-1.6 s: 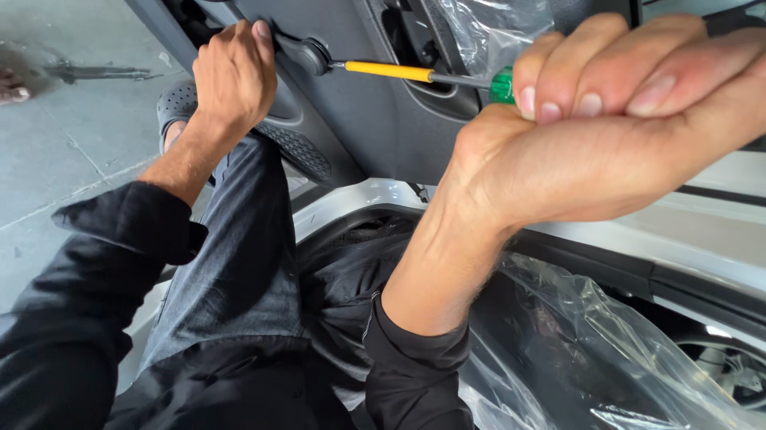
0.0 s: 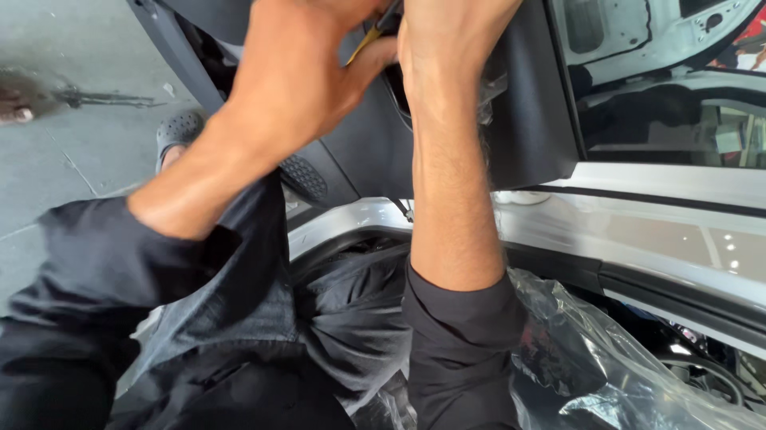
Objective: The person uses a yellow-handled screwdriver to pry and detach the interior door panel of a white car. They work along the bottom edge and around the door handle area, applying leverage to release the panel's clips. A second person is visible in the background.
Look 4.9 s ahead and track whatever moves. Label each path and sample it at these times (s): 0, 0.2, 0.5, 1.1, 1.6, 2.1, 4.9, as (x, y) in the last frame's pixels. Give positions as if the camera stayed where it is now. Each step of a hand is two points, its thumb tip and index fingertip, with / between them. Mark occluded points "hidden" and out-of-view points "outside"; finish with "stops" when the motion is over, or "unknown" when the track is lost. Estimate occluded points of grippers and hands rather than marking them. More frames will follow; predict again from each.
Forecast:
yellow screwdriver with green grip: (373, 33) (393, 16) outside outside hidden hidden hidden
left hand: (394, 56)/outside (395, 21)/outside (308, 36)/(314, 5) (492, 20)/outside outside (463, 42)/(467, 16) outside

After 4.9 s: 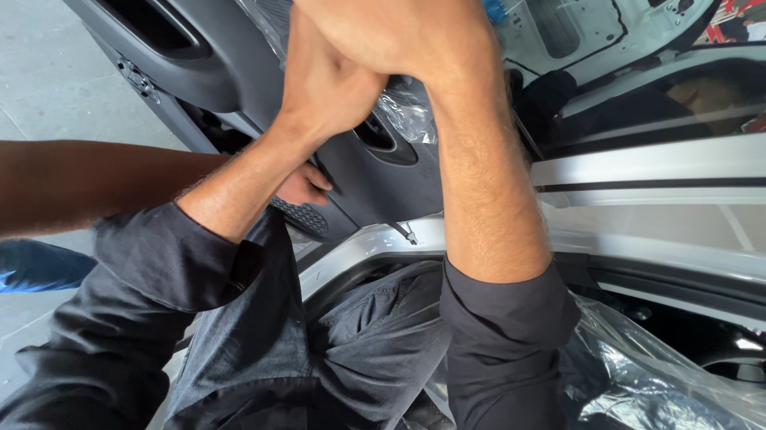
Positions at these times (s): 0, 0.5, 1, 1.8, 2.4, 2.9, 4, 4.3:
yellow screwdriver with green grip: hidden hidden (392, 118) (331, 273) (347, 263) (345, 233) (366, 212) (355, 207)
left hand: (386, 41)/(377, 20) (360, 79)/(359, 52) (389, 152)/(388, 152) (343, 383)/(397, 354) (282, 164)/(288, 165) (319, 179)/(323, 171) (228, 115)/(230, 105) (239, 94)/(243, 96)

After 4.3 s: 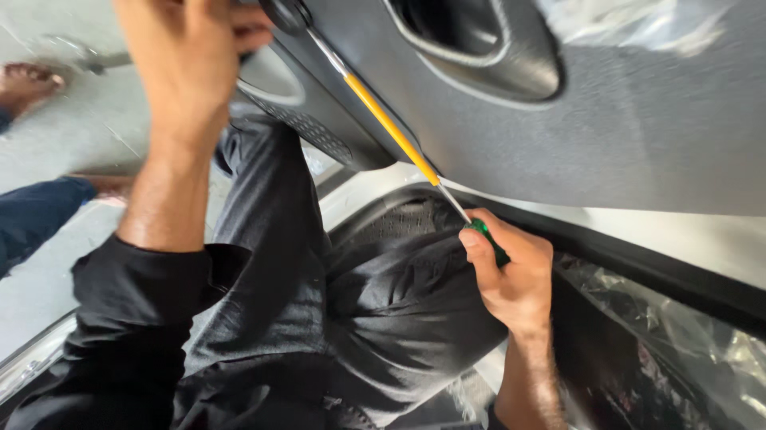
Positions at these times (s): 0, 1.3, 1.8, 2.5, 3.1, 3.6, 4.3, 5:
yellow screwdriver with green grip: (414, 155) (404, 132) (417, 203) (434, 290) (422, 211) (422, 198) (421, 192) (426, 197)
left hand: outside (350, 204)/(356, 190) unknown

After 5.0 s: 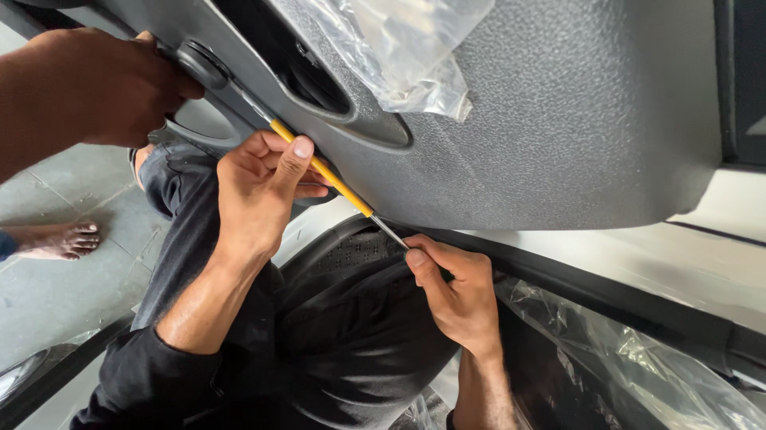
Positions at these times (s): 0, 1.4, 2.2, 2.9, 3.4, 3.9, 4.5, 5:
yellow screwdriver with green grip: (349, 195) (325, 197) (268, 228) (292, 218) (324, 200) (312, 208) (322, 195) (342, 195)
left hand: (302, 143)/(307, 154) (273, 138)/(296, 146) (241, 135)/(271, 160) (244, 137)/(272, 155) (265, 139)/(291, 151) (271, 139)/(294, 152) (263, 125)/(299, 140) (275, 123)/(311, 141)
right hand: (409, 254)/(403, 241) (383, 275)/(373, 237) (279, 312)/(282, 267) (324, 299)/(322, 254) (373, 267)/(363, 229) (353, 293)/(347, 252) (373, 276)/(364, 234) (391, 274)/(381, 231)

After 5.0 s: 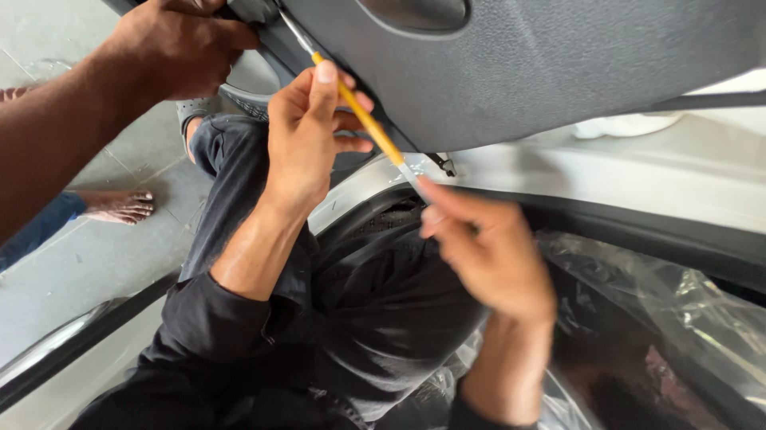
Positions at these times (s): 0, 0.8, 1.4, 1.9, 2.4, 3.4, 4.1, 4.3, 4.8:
yellow screwdriver with green grip: (383, 141) (327, 182) (308, 177) (348, 172) (373, 150) (305, 182) (308, 185) (303, 188) (334, 180)
left hand: (323, 67)/(354, 91) (302, 71)/(322, 111) (268, 68)/(294, 107) (292, 68)/(317, 105) (306, 61)/(334, 96) (257, 88)/(285, 124) (251, 103)/(277, 132) (199, 113)/(193, 98) (188, 101)/(205, 73)
right hand: (429, 218)/(419, 177) (326, 267)/(338, 225) (320, 271)/(332, 226) (385, 268)/(393, 227) (429, 233)/(425, 197) (336, 255)/(336, 229) (343, 253)/(340, 226) (343, 253)/(340, 229) (367, 250)/(362, 223)

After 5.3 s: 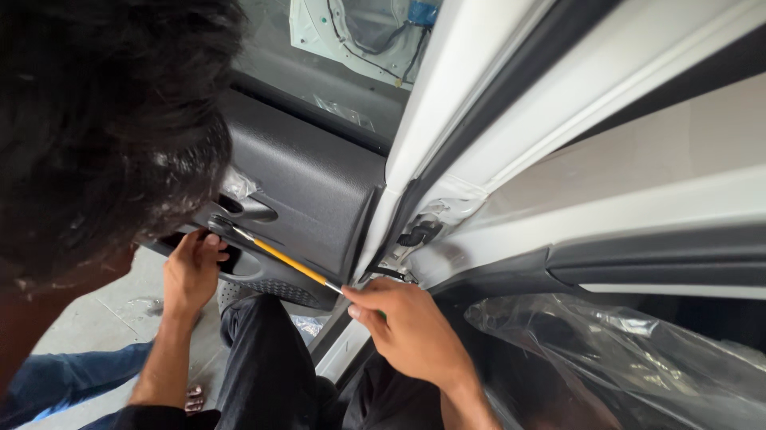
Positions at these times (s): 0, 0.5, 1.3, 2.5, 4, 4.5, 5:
yellow screwdriver with green grip: (309, 272) (334, 286) (320, 302) (374, 346) (438, 316) (460, 310) (458, 308)
white car door with grey inner panel: (269, 185) (269, 185) (269, 185) (372, 191) (386, 196) (385, 174) (410, 161)
left hand: (214, 237)/(213, 231) (215, 233)/(222, 248) (223, 256)/(234, 255) (207, 220)/(226, 213) (272, 213)/(263, 218) (258, 211)/(252, 217) unknown
right hand: (349, 308)/(339, 289) (372, 316)/(363, 299) (355, 343)/(347, 322) (434, 405)/(426, 378) (472, 376)/(466, 350) (496, 365)/(488, 343) (497, 367)/(488, 343)

